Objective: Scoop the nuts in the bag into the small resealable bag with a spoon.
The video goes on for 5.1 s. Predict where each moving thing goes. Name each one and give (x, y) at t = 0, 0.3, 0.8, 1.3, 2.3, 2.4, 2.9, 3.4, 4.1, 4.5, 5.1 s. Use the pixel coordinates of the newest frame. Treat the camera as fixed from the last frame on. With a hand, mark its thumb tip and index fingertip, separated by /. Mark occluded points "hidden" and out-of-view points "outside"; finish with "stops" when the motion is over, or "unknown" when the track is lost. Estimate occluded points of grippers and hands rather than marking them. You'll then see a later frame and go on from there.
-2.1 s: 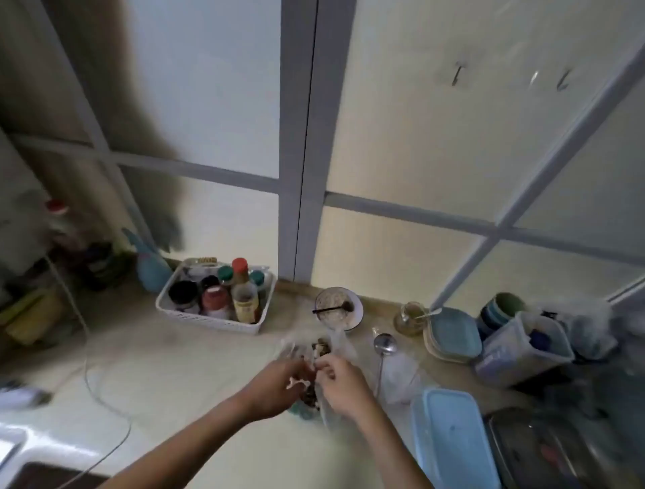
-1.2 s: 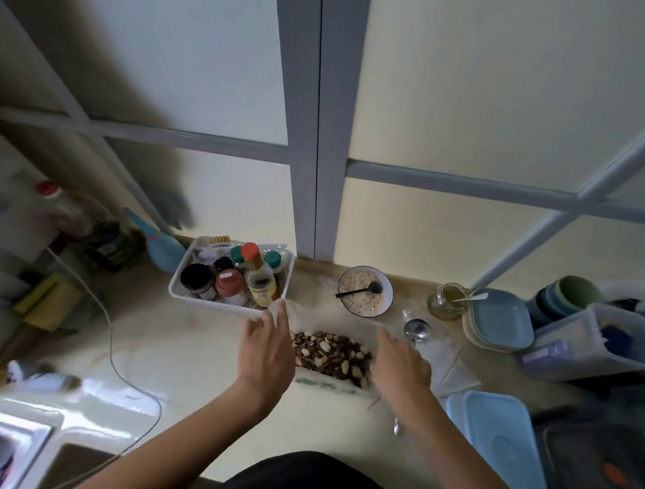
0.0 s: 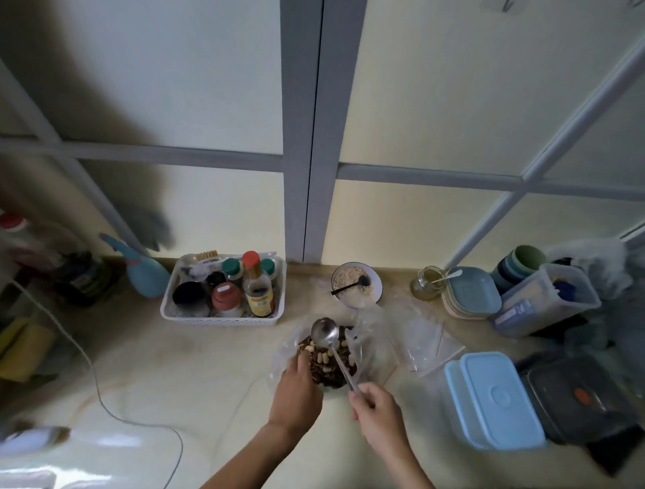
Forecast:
large clear plastic bag of mixed nuts: (326, 358) (331, 354) (334, 349) (334, 347) (331, 356) stops
long-handled metal spoon: (339, 360) (353, 358) (383, 374) (393, 356) (358, 379) stops
small clear resealable bag: (425, 341) (425, 341) (416, 335) (404, 332) (361, 335) (353, 333) (345, 321) (339, 333) (345, 332) (340, 335) (330, 344)
left hand: (309, 386)/(307, 347) (319, 383)/(315, 346) (358, 343)/(359, 343) (350, 355)/(362, 349) (357, 352)/(361, 338) (343, 353)/(350, 342) (326, 328)/(329, 330) (316, 332)/(321, 336) (328, 340)/(328, 344) (309, 343)/(307, 344) (314, 339)/(316, 330)
right hand: (353, 395)/(354, 410) (398, 361)/(392, 363) (424, 323)/(420, 323) (427, 315)/(434, 316) (354, 340)/(355, 338) (338, 338)/(342, 338) (326, 334)/(324, 338) (331, 337)/(327, 345) (331, 345)/(335, 352) (358, 335)/(359, 334) (351, 361)/(332, 346)

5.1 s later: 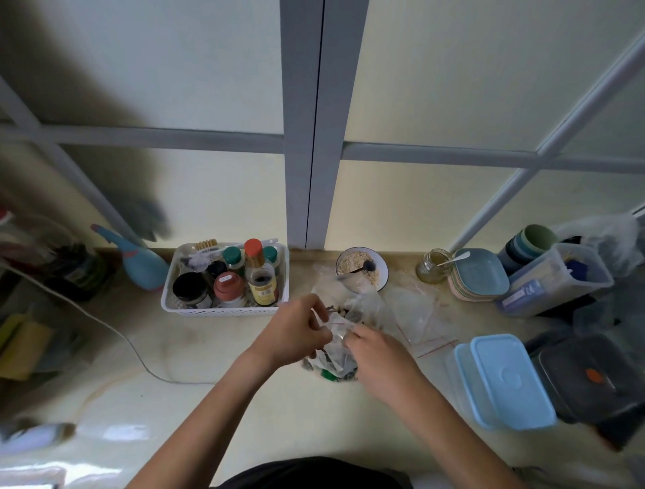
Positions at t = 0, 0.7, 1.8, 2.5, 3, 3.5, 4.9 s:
long-handled metal spoon: (381, 375) (381, 375) (350, 299) (393, 311) (400, 315) (388, 323) (406, 329)
small clear resealable bag: (339, 333) (349, 324) (338, 353) (333, 340) (362, 335) (334, 348) (342, 340)
left hand: (324, 329)/(325, 320) (351, 348)/(338, 310) (353, 369)/(340, 335) (343, 345)/(324, 321) (366, 351)/(351, 313) (329, 357)/(316, 329) (355, 353)/(329, 324)
right hand: (362, 349)/(342, 335) (394, 314)/(385, 316) (335, 304)/(336, 316) (389, 324)/(386, 329) (397, 318)/(393, 327) (379, 329)/(375, 333) (416, 319)/(398, 333)

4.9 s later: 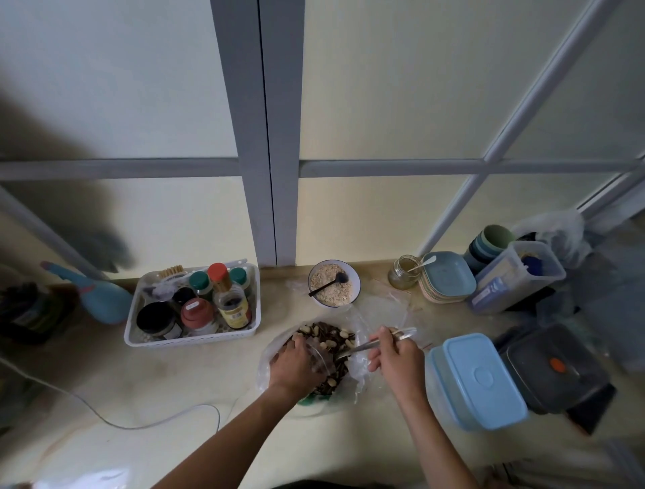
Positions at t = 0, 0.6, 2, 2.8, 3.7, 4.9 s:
long-handled metal spoon: (365, 346) (341, 345) (362, 344) (355, 353) (364, 348) (351, 338)
small clear resealable bag: (317, 357) (316, 356) (312, 367) (309, 370) (309, 358) (309, 354)
left hand: (331, 369)/(304, 341) (323, 362)/(307, 347) (314, 361)/(299, 348) (303, 372)/(291, 347) (315, 366)/(298, 354) (314, 354)/(301, 337)
right hand: (386, 328)/(370, 344) (344, 346)/(333, 341) (373, 334)/(367, 341) (354, 345)/(340, 353) (390, 339)/(375, 346) (379, 339)/(365, 334)

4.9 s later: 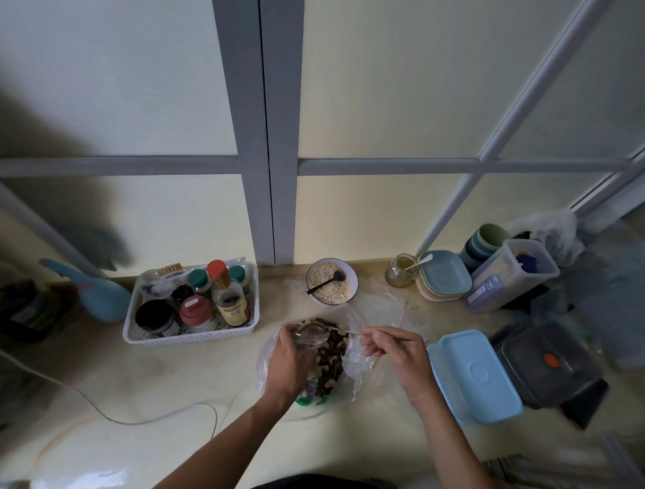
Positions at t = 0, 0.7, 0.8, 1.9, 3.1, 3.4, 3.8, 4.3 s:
long-handled metal spoon: (349, 333) (354, 342) (349, 340) (337, 355) (357, 344) (343, 343) (347, 339) (349, 328)
small clear resealable bag: (307, 351) (314, 374) (311, 373) (310, 371) (308, 369) (308, 363) (311, 351) (309, 347)
left hand: (313, 350)/(299, 333) (320, 371)/(304, 362) (311, 372)/(298, 361) (312, 374)/(295, 361) (320, 359)/(299, 334) (313, 357)/(299, 329) (321, 346)/(303, 320) (319, 350)/(299, 326)
right hand: (377, 334)/(362, 329) (367, 331)/(360, 346) (353, 334)/(348, 348) (354, 349)/(341, 353) (382, 328)/(367, 340) (357, 337)/(346, 337) (366, 340)/(353, 336) (375, 335)/(361, 331)

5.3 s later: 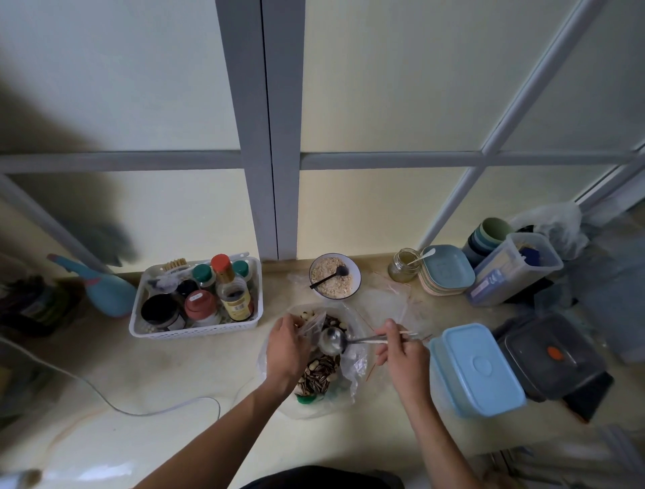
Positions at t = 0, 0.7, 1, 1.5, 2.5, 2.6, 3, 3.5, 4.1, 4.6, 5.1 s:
long-handled metal spoon: (365, 340) (359, 346) (358, 345) (337, 338) (325, 340) (327, 342) (347, 345) (361, 338) (364, 337) (353, 344) (385, 351)
small clear resealable bag: (309, 338) (309, 339) (319, 345) (280, 347) (221, 346) (230, 341) (213, 354) stops
small clear resealable bag: hidden hidden hidden hidden hidden hidden (389, 315) (389, 302) (394, 301) (389, 304) (348, 341)
left hand: (310, 334)/(304, 326) (313, 338)/(306, 335) (313, 340)/(309, 348) (264, 326)/(271, 328) (203, 343)/(194, 321) (215, 342)/(202, 319) (301, 343)/(308, 329) (337, 356)/(348, 349) (335, 353)/(348, 347) (319, 358)/(331, 351) (344, 346)/(341, 349)
right hand: (391, 321)/(374, 337) (378, 341)/(370, 347) (377, 342)/(370, 346) (344, 330)/(343, 330) (342, 327)/(340, 332) (343, 331)/(341, 334) (392, 346)/(390, 348) (379, 322)/(375, 322) (380, 314)/(379, 320) (393, 294)/(385, 289) (342, 355)/(341, 351)

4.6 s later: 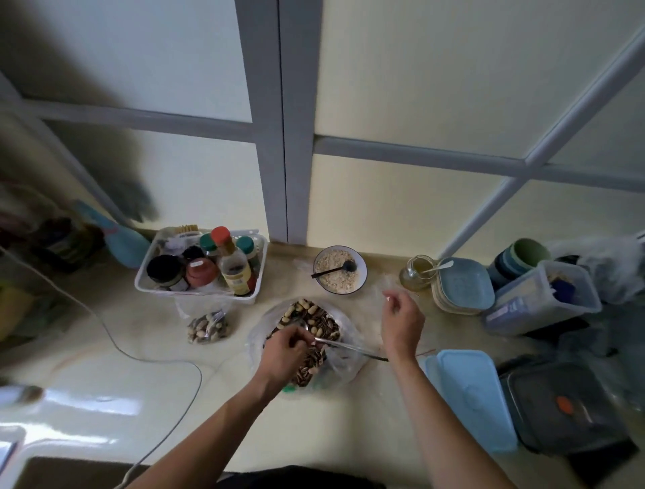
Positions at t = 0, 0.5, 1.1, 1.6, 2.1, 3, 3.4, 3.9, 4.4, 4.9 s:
long-handled metal spoon: (333, 343) (360, 358) (360, 358) (360, 358) (360, 358) (360, 358) (360, 358) (360, 358) (360, 358) (329, 344)
small clear resealable bag: (383, 311) (327, 339) (307, 351) (303, 339) (302, 337) (296, 354) (292, 361) (293, 359) (285, 362) (301, 357)
left hand: (299, 348)/(313, 345) (323, 343)/(320, 345) (297, 344)/(297, 356) (291, 334)/(281, 347) (303, 347)/(293, 312) (308, 374)/(305, 295) (308, 377)/(311, 305) (308, 379)/(313, 313) (303, 383)/(314, 319) (304, 377)/(305, 336)
right hand: (392, 301)/(384, 294) (322, 351)/(321, 347) (306, 352)/(306, 354) (310, 343)/(317, 339) (323, 344)/(325, 347) (303, 346)/(308, 340) (295, 356)/(295, 365) (312, 357)/(280, 355) (280, 360)/(280, 366) (377, 354)/(373, 351)

